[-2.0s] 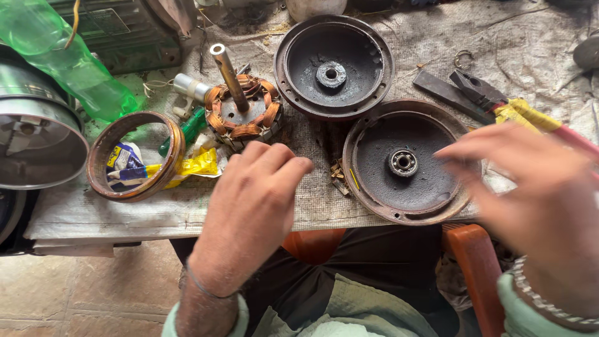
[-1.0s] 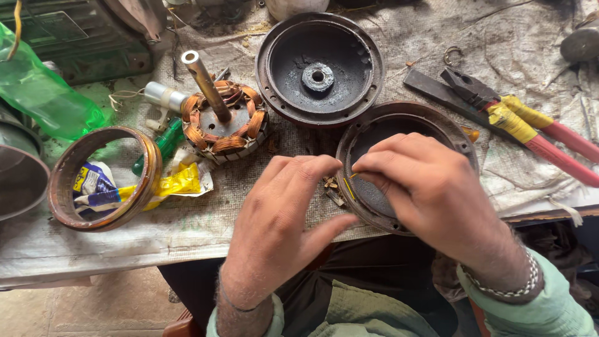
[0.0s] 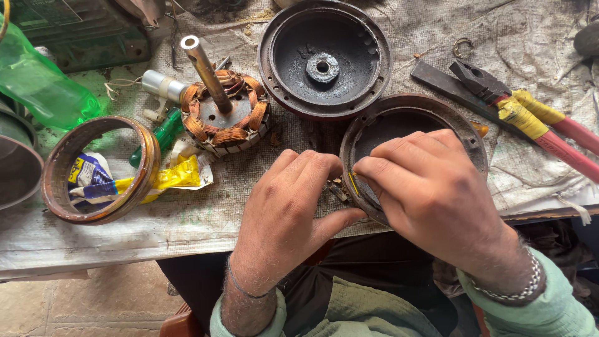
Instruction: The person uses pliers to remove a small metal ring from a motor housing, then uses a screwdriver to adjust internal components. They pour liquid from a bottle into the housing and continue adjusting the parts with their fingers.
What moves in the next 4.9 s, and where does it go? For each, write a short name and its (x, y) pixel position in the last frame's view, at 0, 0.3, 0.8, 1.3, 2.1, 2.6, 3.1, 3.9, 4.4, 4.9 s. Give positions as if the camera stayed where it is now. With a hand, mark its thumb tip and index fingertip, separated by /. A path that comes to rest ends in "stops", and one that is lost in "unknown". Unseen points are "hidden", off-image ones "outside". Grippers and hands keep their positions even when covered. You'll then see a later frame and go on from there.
short yellow wire piece: (354, 183) (354, 183) (357, 185) (360, 186) (362, 192) hidden hidden (382, 187) hidden hidden
left hand: (358, 220)/(337, 172) (358, 219)/(338, 171) (365, 224)/(353, 171) (372, 227)/(356, 181) (359, 210)/(359, 190) (348, 181)/(343, 172) (341, 178)/(341, 145) (377, 202)/(364, 169) (396, 213)/(401, 199) (394, 213)/(400, 200)
right hand: (369, 183)/(363, 166) (373, 182)/(358, 165) (374, 190)/(368, 174) (376, 192)/(370, 181) (378, 200)/(370, 187) (467, 140)/(470, 126) (508, 97)/(525, 74) (449, 186)/(423, 113) (539, 88)/(563, 36) outside

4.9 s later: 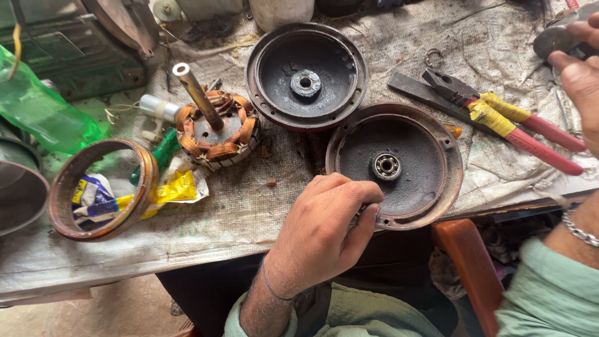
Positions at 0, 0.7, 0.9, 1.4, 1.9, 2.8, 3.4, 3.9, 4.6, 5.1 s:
short yellow wire piece: hidden hidden hidden (382, 196) (384, 197) (379, 198) (390, 157) (386, 156) stops
left hand: (376, 212)/(380, 199) (374, 212)/(379, 201) (374, 212)/(377, 201) (374, 211)/(372, 203) (379, 211)/(369, 202) (377, 209)/(364, 193) (389, 229)/(345, 154) (386, 232)/(329, 136) stops
right hand: (563, 70)/(571, 39) (534, 76)/(527, 12) (554, 50)/outside (561, 81)/(540, 49) (478, 128)/(497, 86) (392, 208)/(384, 192) (403, 165)/(408, 149) (388, 161)/(390, 148) (390, 159)/(393, 149) (392, 158)/(396, 149)

